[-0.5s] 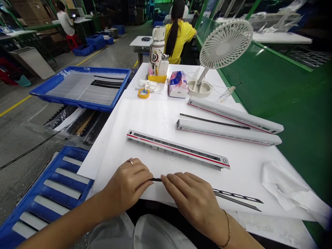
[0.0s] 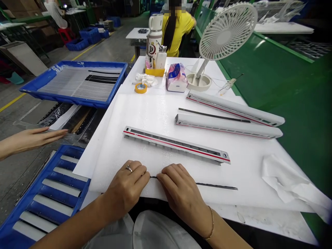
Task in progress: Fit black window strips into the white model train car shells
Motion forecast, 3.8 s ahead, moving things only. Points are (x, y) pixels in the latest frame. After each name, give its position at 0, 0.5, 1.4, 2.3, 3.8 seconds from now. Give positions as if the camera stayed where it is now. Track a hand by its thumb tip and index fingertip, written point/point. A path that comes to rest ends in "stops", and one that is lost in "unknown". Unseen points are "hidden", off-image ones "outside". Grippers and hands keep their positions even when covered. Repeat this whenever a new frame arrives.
left hand: (144, 177)/(153, 177) (146, 175)/(157, 181) (155, 177)/(167, 179) (158, 181)/(166, 185) (168, 178)/(178, 186)
right hand: (165, 178)/(158, 181) (170, 179)/(161, 180) (184, 182)/(175, 184) (188, 183)/(176, 185) (190, 182)/(181, 182)

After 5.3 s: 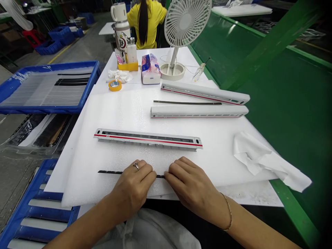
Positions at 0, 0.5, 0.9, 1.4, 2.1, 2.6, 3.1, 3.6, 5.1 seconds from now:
black window strip with its frame: (151, 176) (149, 175) (148, 177) (145, 175) (146, 176) (140, 177) (149, 177) (153, 174) (156, 171)
left hand: (147, 175)/(159, 178) (152, 175)/(162, 174) (150, 175)/(157, 185) (158, 176)/(169, 175) (158, 175)/(167, 184) (157, 178)/(164, 182) (149, 177)/(158, 181) (148, 172)/(155, 180) (142, 172)/(146, 179)
right hand: (170, 176)/(168, 184) (180, 176)/(175, 182) (184, 179)/(176, 175) (188, 180)/(180, 180) (191, 180)/(185, 178) (183, 180)/(178, 186) (172, 177)/(166, 185) (166, 173)/(160, 178) (159, 169)/(157, 179)

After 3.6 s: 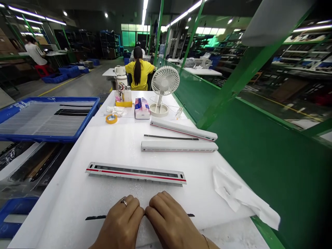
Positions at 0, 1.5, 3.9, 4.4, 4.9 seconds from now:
left hand: (136, 212)/(143, 222) (130, 211)/(134, 221) (136, 208)/(139, 214) (134, 207)/(140, 210) (133, 213)/(136, 220)
right hand: (154, 213)/(148, 218) (147, 208)/(145, 220) unknown

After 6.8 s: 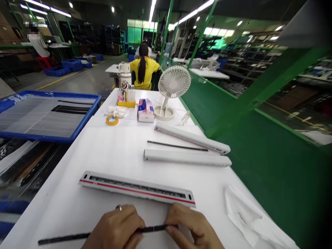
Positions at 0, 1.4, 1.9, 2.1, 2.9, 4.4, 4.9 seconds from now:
black window strip with its frame: (112, 234) outside outside outside (139, 245) (140, 238) (142, 237)
left hand: (139, 225)/(143, 231) outside outside outside (119, 245)/(128, 244) (125, 237)/(131, 238) (126, 237)/(132, 243)
right hand: (166, 222)/(168, 233) outside/(137, 248) outside outside (148, 242)/(137, 244) (151, 234)/(146, 238) (152, 233)/(146, 243)

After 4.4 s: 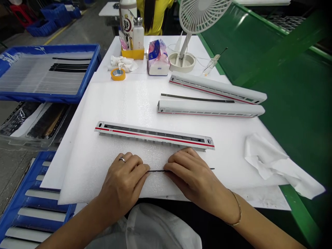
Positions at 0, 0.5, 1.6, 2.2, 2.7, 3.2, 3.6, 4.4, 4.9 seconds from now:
black window strip with its frame: (160, 171) (161, 171) (161, 171) (160, 171) (160, 171) (162, 171) (167, 172) (166, 171) (170, 170)
left hand: (145, 170)/(151, 171) (146, 170)/(153, 174) (151, 171)/(153, 174) (161, 170)/(165, 171) (164, 168)/(168, 176) (164, 168)/(168, 174) (145, 174)/(154, 176) (141, 174)/(148, 176) (129, 175)/(137, 176)
right hand: (170, 168)/(165, 172) (171, 168)/(165, 175) (170, 168)/(165, 173) (183, 170)/(179, 171) (180, 170)/(176, 172) (180, 167)/(173, 174) (181, 169)/(175, 173) (171, 168)/(166, 176) (179, 169)/(174, 173)

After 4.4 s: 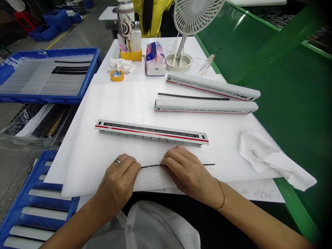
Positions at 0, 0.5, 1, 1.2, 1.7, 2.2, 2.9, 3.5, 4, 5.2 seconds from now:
black window strip with its frame: (162, 165) (166, 164) (169, 163) (163, 162) (163, 163) (161, 161) (159, 162) (162, 159) (161, 160) (159, 162)
left hand: (138, 168)/(145, 169) (127, 169)/(135, 169) (129, 170)/(136, 168) (132, 166)/(140, 164) (134, 164)/(140, 167) (133, 165)/(139, 169) (133, 164)/(137, 170) (129, 164)/(132, 168) (126, 163)/(128, 167) (134, 163)/(142, 165)
right hand: (167, 162)/(162, 170) (174, 163)/(169, 167) (151, 164)/(149, 168) (147, 160)/(145, 167) (148, 161)/(144, 167) (147, 162)/(143, 167) (152, 160)/(153, 169) (165, 158)/(166, 163) (182, 162)/(179, 161) (172, 163)/(167, 166)

